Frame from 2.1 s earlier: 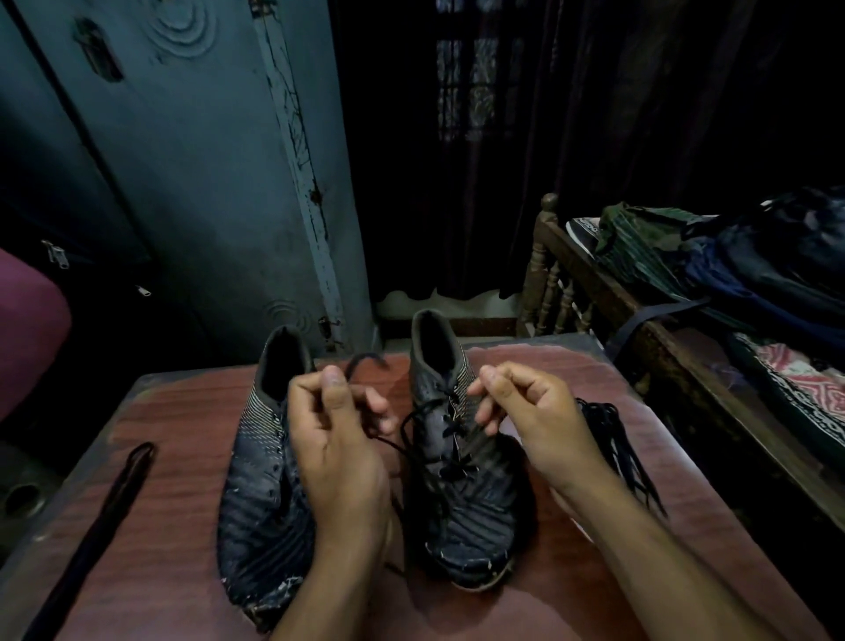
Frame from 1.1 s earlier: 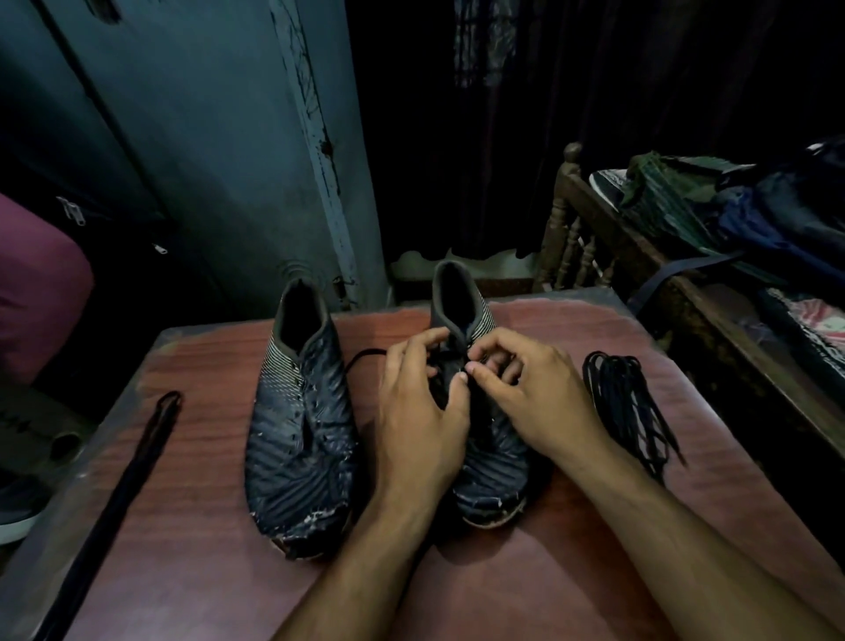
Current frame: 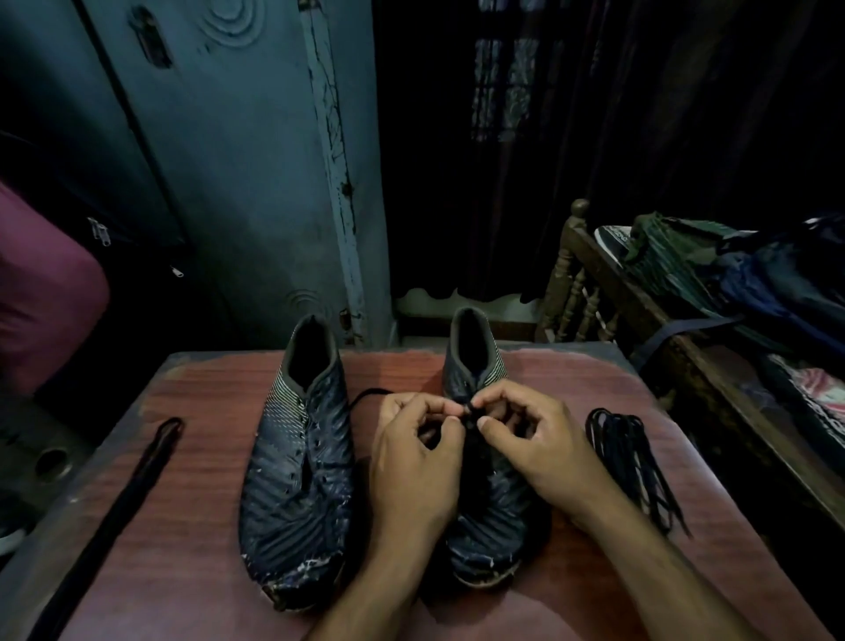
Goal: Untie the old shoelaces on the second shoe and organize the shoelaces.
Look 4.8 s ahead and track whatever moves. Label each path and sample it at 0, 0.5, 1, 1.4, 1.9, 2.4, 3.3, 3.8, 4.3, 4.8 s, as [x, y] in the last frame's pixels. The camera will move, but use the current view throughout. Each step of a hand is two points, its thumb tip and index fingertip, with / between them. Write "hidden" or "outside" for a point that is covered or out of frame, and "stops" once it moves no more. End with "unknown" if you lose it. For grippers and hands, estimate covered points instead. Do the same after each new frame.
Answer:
old black shoelace: [470, 420] [466, 427] [482, 421] [474, 428] [487, 426] [484, 425] [482, 428] [489, 425] [487, 420] [491, 416]
left hand: [452, 417]/[463, 413] [457, 398]/[465, 412] [490, 426]/[497, 442] [467, 406]/[481, 411] [499, 442]/[490, 454] [478, 403]/[485, 436] [466, 403]/[464, 438] [496, 425]/[485, 443] [472, 403]/[464, 446] [509, 425]/[491, 436]
right hand: [477, 420]/[473, 414] [477, 437]/[460, 429] [475, 402]/[488, 438] [467, 436]/[473, 465] [473, 388]/[490, 434] [482, 435]/[510, 454] [482, 437]/[502, 454] [486, 420]/[499, 443] [503, 429]/[520, 453] [494, 414]/[501, 436]

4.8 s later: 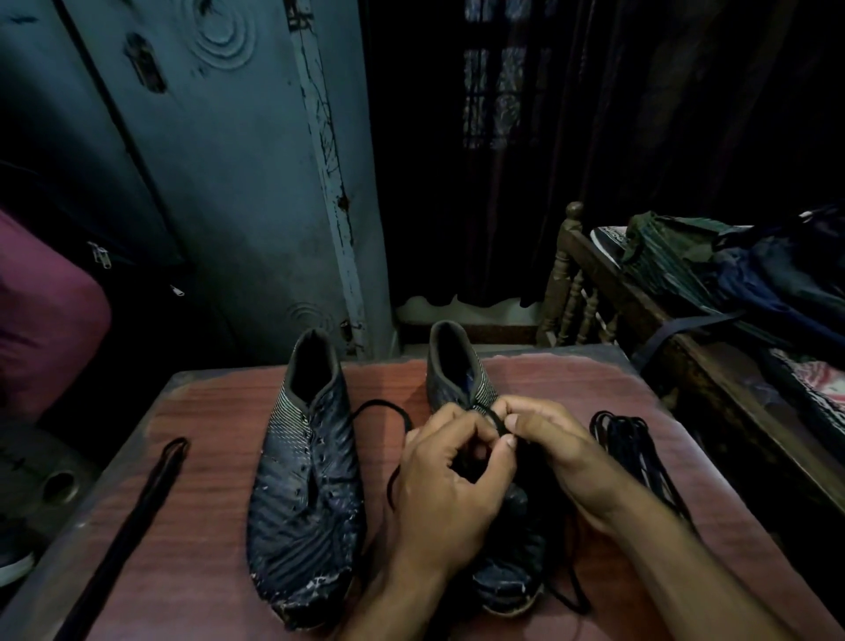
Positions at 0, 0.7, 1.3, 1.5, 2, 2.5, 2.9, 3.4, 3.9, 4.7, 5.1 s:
worn dark striped sports shoe: [494, 473] [485, 472] [486, 472] [485, 471] [484, 470] [484, 470] [484, 470] [487, 470] [481, 462] [494, 475] [487, 474]
old black shoelace: [494, 424] [498, 443] [474, 447] [487, 433] [478, 436] [475, 439] [474, 443] [470, 441] [472, 441] [487, 454] [480, 452]
left hand: [511, 433]/[494, 445] [436, 417]/[449, 397] [448, 433]/[455, 410] [451, 432]/[457, 413] [443, 426]/[433, 391] [426, 431]/[421, 380] [436, 403]/[434, 380] [438, 434]/[452, 415] [462, 432]/[448, 409] [464, 454]/[471, 389] [453, 447]/[454, 379]
right hand: [497, 423]/[504, 444] [524, 379]/[526, 383] [472, 454]/[490, 449] [500, 406]/[514, 418] [510, 405]/[508, 393] [531, 396]/[518, 385] [521, 409]/[503, 392] [471, 450]/[482, 446] [473, 446]/[483, 448] [507, 433]/[510, 410] [507, 418]/[504, 392]

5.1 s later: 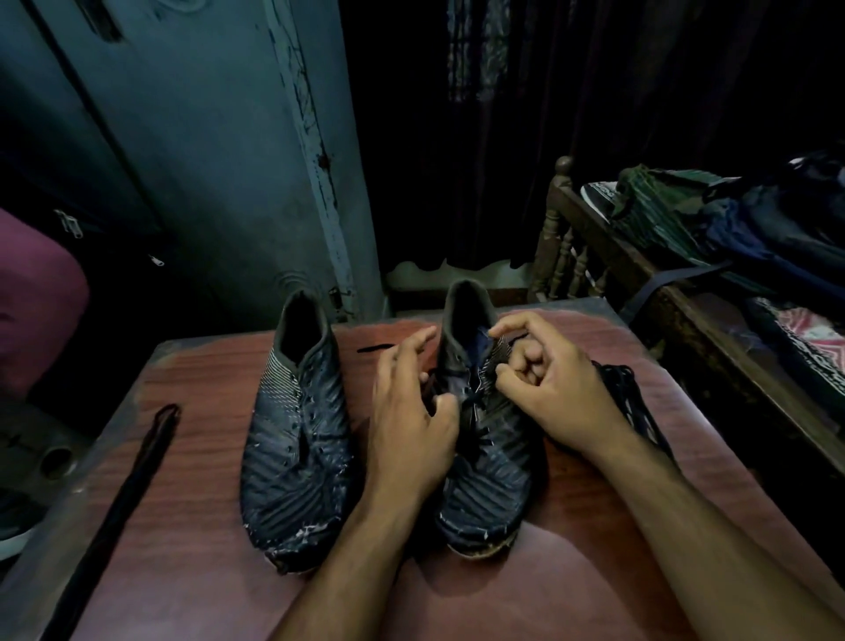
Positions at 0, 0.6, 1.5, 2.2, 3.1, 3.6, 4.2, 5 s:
worn dark striped sports shoe: [478, 423] [477, 421] [469, 413] [476, 407] stops
old black shoelace: [470, 402] [466, 401] [450, 399] [475, 376] [479, 388] [494, 384] [479, 388] [483, 391]
left hand: [444, 398]/[443, 332] [439, 398]/[442, 345] [429, 399]/[447, 383] [467, 381]/[475, 388] [476, 376]/[484, 383] [508, 391]/[508, 396] [477, 379]/[483, 390] [481, 381]/[490, 393]
right hand: [496, 368]/[492, 343] [470, 402]/[469, 392] [455, 408]/[455, 404] [477, 355]/[476, 392] [477, 398]/[485, 416] [483, 369]/[491, 396] [473, 383]/[488, 410] [477, 401]/[495, 418]

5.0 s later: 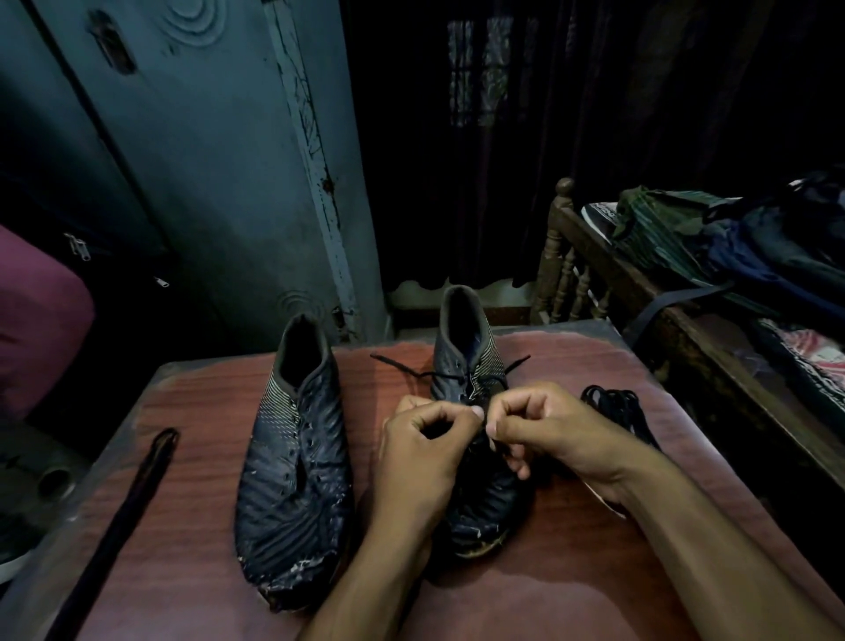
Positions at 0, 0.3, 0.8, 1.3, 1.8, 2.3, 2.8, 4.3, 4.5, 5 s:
old black shoelace: [483, 419] [483, 412] [487, 415] [482, 415] [488, 418] [488, 412] [492, 420] [524, 423] [505, 421] [457, 409]
left hand: [482, 408]/[490, 421] [488, 417]/[492, 424] [470, 409]/[460, 398] [482, 406]/[488, 421] [482, 392]/[484, 435] [494, 410]/[492, 419] [482, 397]/[494, 416] [455, 416]/[467, 406] [461, 417]/[464, 408] [406, 384]/[423, 392]
right hand: [477, 429]/[496, 448] [473, 393]/[492, 431] [486, 412]/[505, 433] [474, 403]/[491, 443] [480, 413]/[512, 438] [477, 388]/[493, 423] [489, 422]/[505, 442] [538, 340]/[552, 363] [534, 341]/[536, 361] [467, 418]/[471, 438]

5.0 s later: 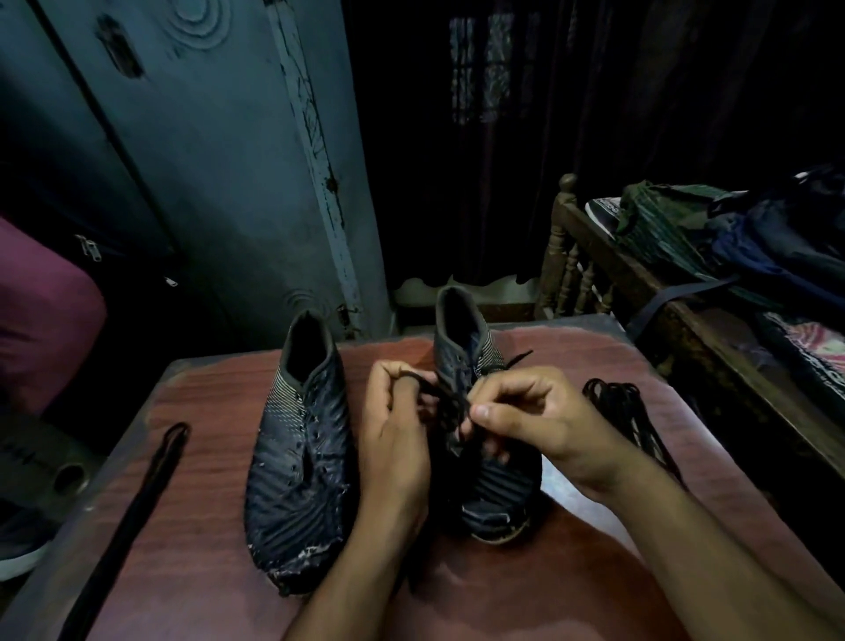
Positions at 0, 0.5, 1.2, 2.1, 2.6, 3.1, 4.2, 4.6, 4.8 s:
old black shoelace: [458, 402] [467, 413] [471, 404] [471, 412] [472, 410] [487, 405] [479, 403] [483, 393] [497, 407]
left hand: [408, 378]/[425, 386] [463, 389]/[463, 386] [466, 414]/[465, 387] [460, 416]/[462, 405] [467, 393]/[474, 406] [491, 411]/[497, 421] [470, 390]/[488, 408] [484, 402]/[491, 410] [515, 423]/[509, 416]
right hand: [468, 409]/[472, 429] [465, 423]/[474, 422] [473, 405]/[481, 409] [486, 412]/[472, 412] [481, 404]/[475, 418] [475, 391]/[487, 412] [476, 403]/[491, 421] [482, 369]/[490, 413] [479, 376]/[502, 415]

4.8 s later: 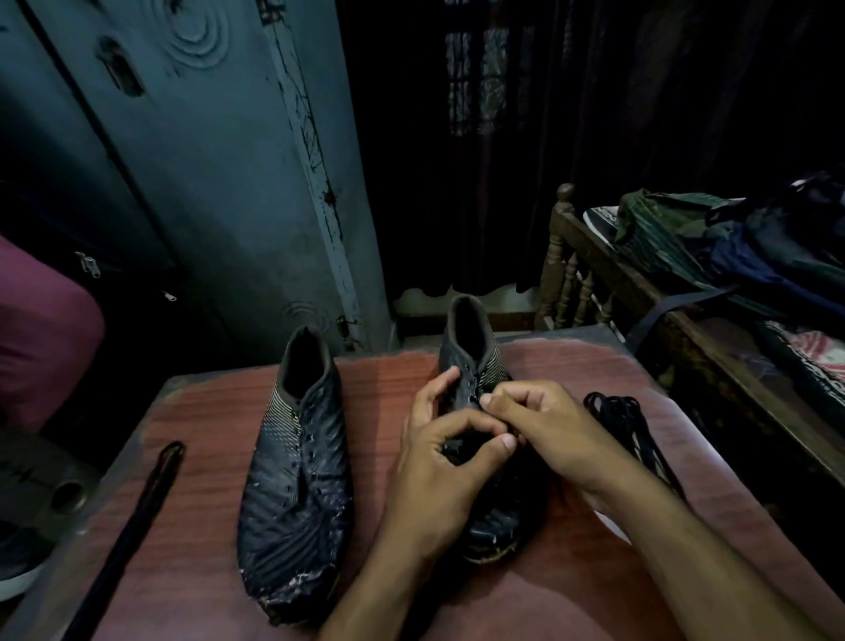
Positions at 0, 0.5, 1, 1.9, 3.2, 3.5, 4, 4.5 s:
old black shoelace: [495, 424] [480, 426] [489, 421] [482, 419] [474, 420] [468, 412] [456, 414] [475, 405]
left hand: [513, 441]/[507, 434] [477, 411]/[490, 429] [496, 422]/[503, 441] [477, 407]/[493, 432] [465, 411]/[471, 407] [449, 399]/[458, 399] [427, 392]/[449, 400] [466, 398]/[458, 374]
right hand: [477, 392]/[501, 432] [470, 427]/[500, 463] [475, 407]/[510, 439] [477, 414]/[510, 444] [474, 427]/[501, 458] [470, 410]/[485, 436] [469, 428]/[465, 413] [470, 428]/[455, 400]

